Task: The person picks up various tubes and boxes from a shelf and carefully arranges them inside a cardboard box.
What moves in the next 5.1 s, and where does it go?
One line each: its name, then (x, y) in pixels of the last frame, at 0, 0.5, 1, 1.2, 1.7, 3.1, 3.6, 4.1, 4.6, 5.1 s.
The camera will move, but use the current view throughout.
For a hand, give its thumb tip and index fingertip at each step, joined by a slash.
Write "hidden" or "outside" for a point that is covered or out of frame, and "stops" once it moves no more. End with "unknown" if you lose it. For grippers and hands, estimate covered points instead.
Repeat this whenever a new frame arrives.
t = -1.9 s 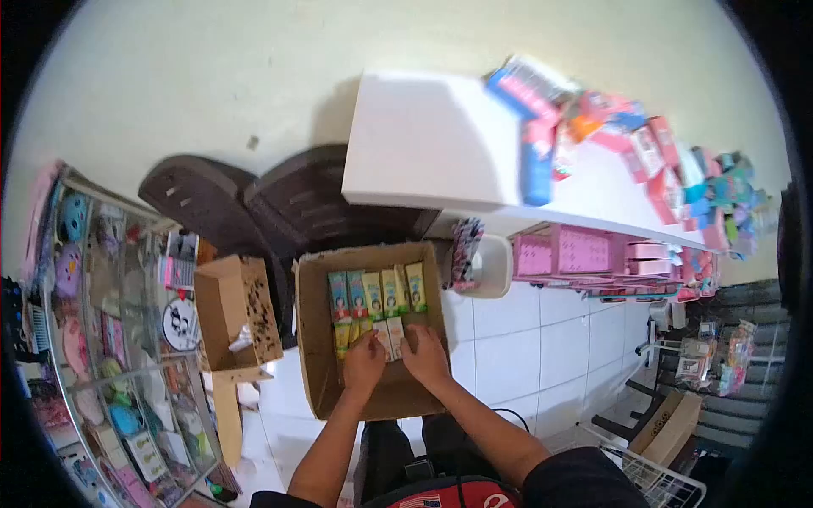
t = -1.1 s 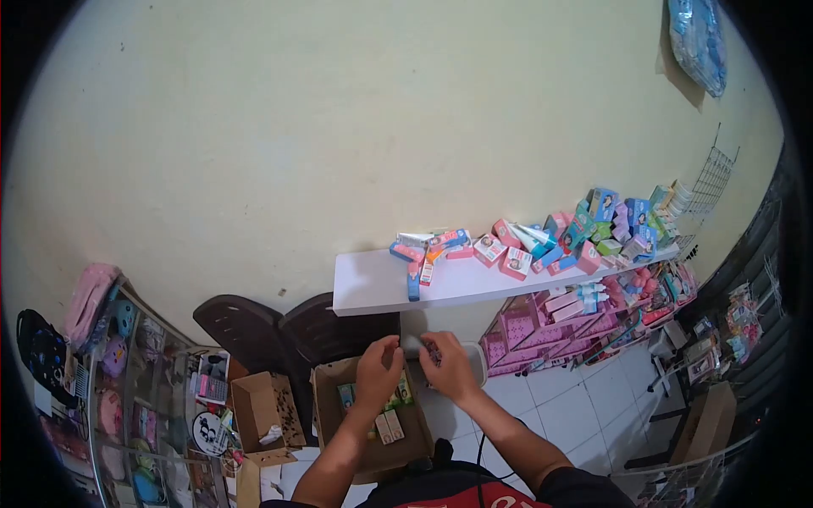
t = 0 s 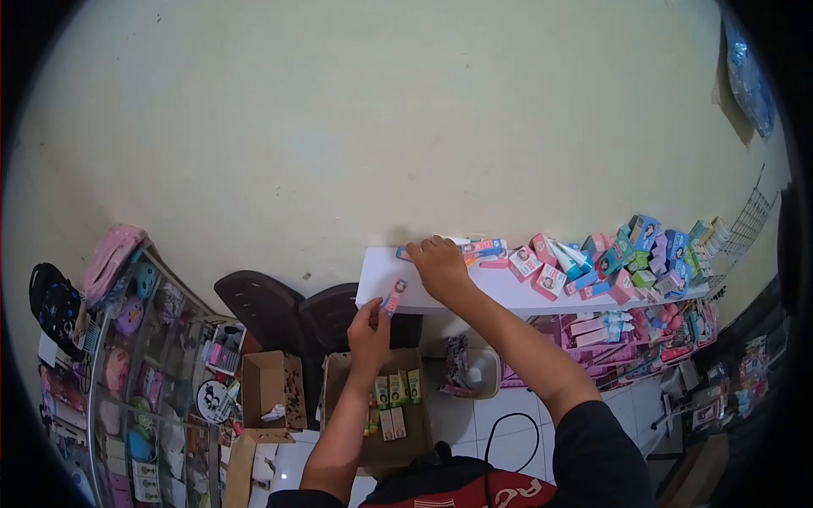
slim pink and blue box: (395, 296) (362, 367) (394, 417) (406, 421) stops
slim pink and blue box: (405, 254) (390, 352) hidden hidden hidden (415, 419) stops
slim pink and blue box: (486, 246) (486, 246) (486, 246) (486, 246) (486, 246) (486, 246) (486, 246) (486, 246) (479, 244) (433, 282)
left hand: (385, 312)/(381, 300) (356, 380)/(358, 373) (389, 424)/(390, 422) (401, 428)/(403, 428) (404, 423)/(402, 427) (386, 409)/(386, 404) (409, 370)/(410, 362) (469, 285)/(466, 265) (472, 255)/(467, 241) (436, 296)/(421, 277)
right hand: (428, 266)/(417, 253) (395, 367)/(393, 339) (405, 416)/(406, 404) (409, 421)/(413, 413) (410, 416)/(417, 410) (412, 411)/(411, 402) (454, 376)/(454, 362) (503, 300)/(502, 283) (512, 262)/(511, 244) (491, 284)/(489, 264)

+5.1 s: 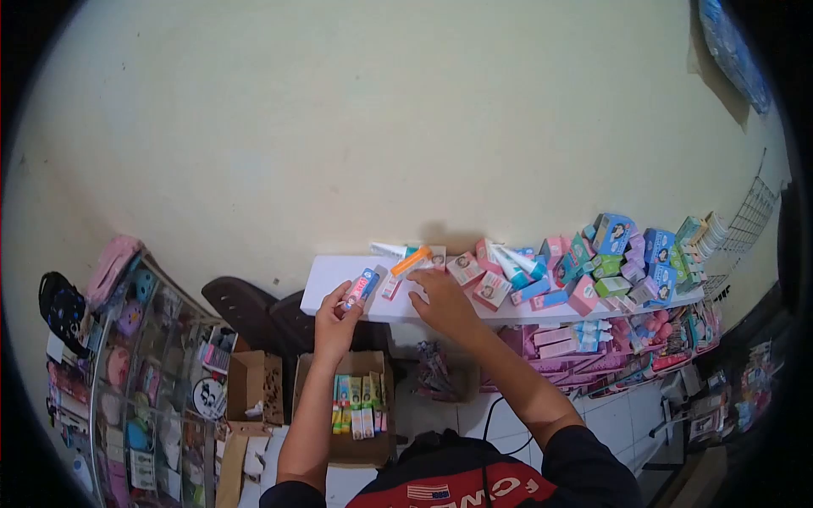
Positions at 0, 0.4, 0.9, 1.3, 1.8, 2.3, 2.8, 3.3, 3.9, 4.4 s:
slim pink and blue box: (360, 290) (340, 349) (356, 407) (370, 413) (375, 414) stops
white tube with teal cap: (391, 250) (391, 250) (391, 250) (391, 250) (391, 250) (391, 250) (391, 250) (391, 250) (385, 254) (343, 251)
left hand: (361, 304)/(350, 285) (341, 362)/(337, 349) (359, 415)/(352, 408) (373, 421)/(367, 417) (375, 424)/(372, 421) (348, 407)/(347, 401) (359, 374)/(357, 362) (374, 267)/(371, 252) (380, 250)/(376, 251) (339, 255)/(331, 247)
right hand: (413, 294)/(410, 274) (351, 353)/(348, 333) (360, 405)/(358, 399) (369, 408)/(369, 404) (369, 411)/(375, 412) (360, 397)/(361, 393) (376, 371)/(376, 360) (413, 276)/(410, 263) (407, 260)/(400, 250) (388, 271)/(380, 259)

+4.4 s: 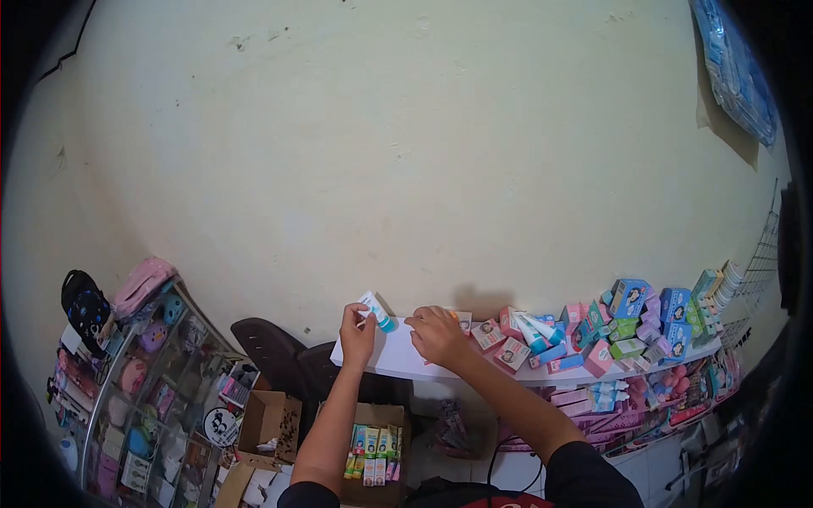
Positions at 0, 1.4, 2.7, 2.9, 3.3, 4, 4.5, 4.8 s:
white tube with teal cap: (376, 311) (346, 490) (355, 496) stops
slim red and white box: (421, 344) (421, 344) (421, 344) (421, 344) (421, 344) (424, 346) (394, 340) (354, 368)
slim orange and white box: (436, 326) (436, 326) (436, 326) (436, 326) (436, 326) (435, 326) (407, 333) (368, 362)
left hand: (372, 314)/(365, 307) (301, 465)/(302, 461) (316, 456)/(321, 452) (326, 449)/(331, 445) (369, 416)/(374, 408) (435, 357)/(415, 329) (390, 354)/(391, 344) (350, 382)/(353, 366)
right hand: (417, 333)/(411, 321) (348, 491)/(346, 479) (347, 467)/(348, 456) (355, 461)/(357, 448) (398, 425)/(401, 409) (442, 339)/(436, 323) (414, 340)/(412, 329) (363, 367)/(369, 355)

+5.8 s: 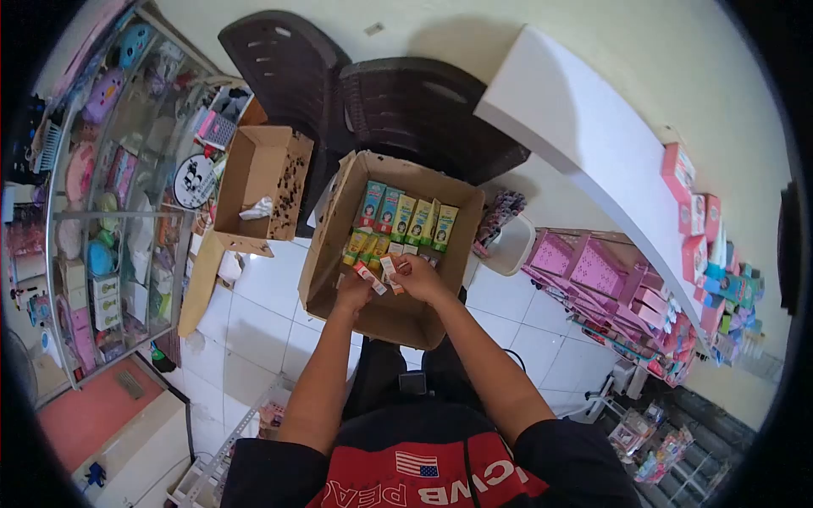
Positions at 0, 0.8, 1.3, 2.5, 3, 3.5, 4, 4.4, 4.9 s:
slim orange and white box: (393, 274) (360, 268) (354, 268) hidden hidden hidden hidden hidden hidden
square pink box with face picture: (692, 215) (692, 215) (692, 215) (692, 215) (692, 215) (692, 215) (691, 215) (668, 200) (677, 206)
left hand: (373, 276)/(373, 276) (360, 281)/(360, 286) (355, 276)/(349, 276) (429, 310)/(435, 272) (583, 389)/(596, 361) (670, 382)/(687, 354) (689, 223)/(707, 189) (678, 204)/(698, 176) (669, 200)/(692, 161)
right hand: (391, 276)/(395, 266) (365, 276)/(364, 271) (365, 274)/(361, 265) (516, 320)/(520, 295) (637, 401)/(648, 383) (701, 385)/(713, 364) (701, 257)/(715, 229) (690, 214)/(690, 192) (690, 222)/(701, 198)

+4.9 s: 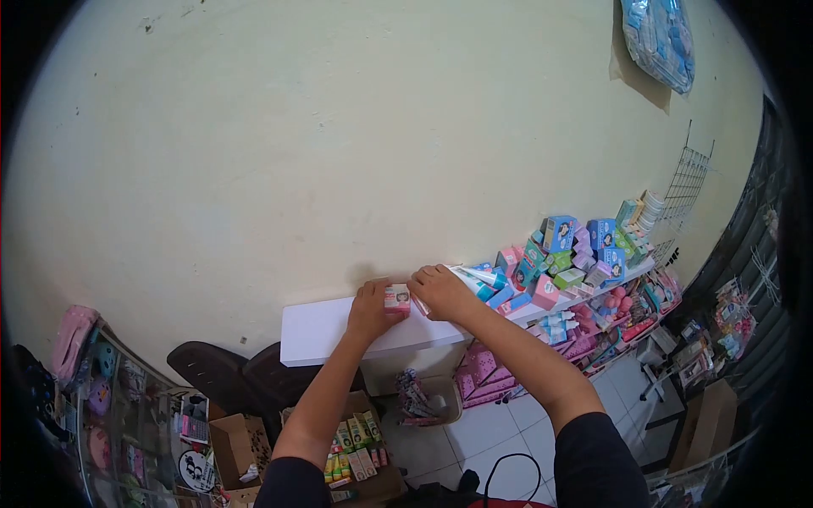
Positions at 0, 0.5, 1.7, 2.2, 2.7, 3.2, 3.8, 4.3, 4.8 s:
square pink box with face picture: (396, 300) (369, 308) (345, 439) (337, 476) (358, 484) (367, 488) stops
square pink box with face picture: (420, 302) (402, 300) (387, 416) (357, 463) (368, 477) (380, 484) stops
left hand: (402, 312)/(388, 283) (375, 326)/(358, 294) (349, 447)/(328, 422) (338, 477)/(332, 464) (359, 484)/(355, 477) (361, 487)/(363, 484) (350, 471)/(348, 466) (336, 470)/(335, 460) (359, 442)/(358, 428)
right hand: (428, 302)/(414, 287) (401, 318)/(402, 284) (390, 419)/(380, 400) (357, 463)/(352, 451) (370, 478)/(368, 470) (387, 482)/(383, 477) (369, 467)/(369, 461) (358, 462)/(357, 453) (415, 439)/(416, 425)

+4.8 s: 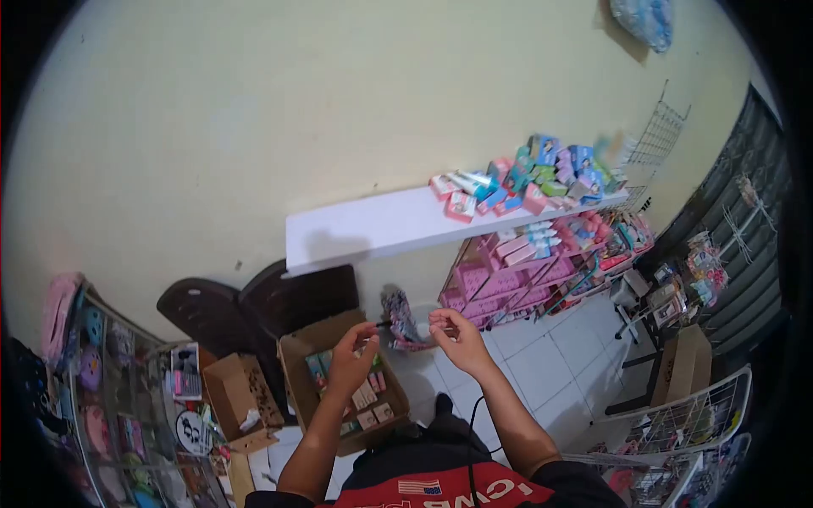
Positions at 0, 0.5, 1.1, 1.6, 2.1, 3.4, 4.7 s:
square pink box with face picture: (443, 187) (443, 187) (439, 193) (433, 193) (415, 210) (325, 368) (369, 420)
square pink box with face picture: (460, 206) (460, 206) (454, 206) (453, 211) (459, 210) (360, 347) (384, 415)
left hand: (376, 339)/(374, 326) (442, 221)/(437, 207) (449, 194)/(445, 179) (441, 205)/(430, 176) (429, 210)/(415, 196) (325, 368)/(315, 352) (364, 417)/(366, 410)
right hand: (432, 329)/(431, 315) (478, 231)/(476, 216) (462, 214)/(462, 200) (462, 214)/(462, 197) (459, 217)/(468, 187) (363, 350)/(349, 324) (383, 409)/(375, 407)

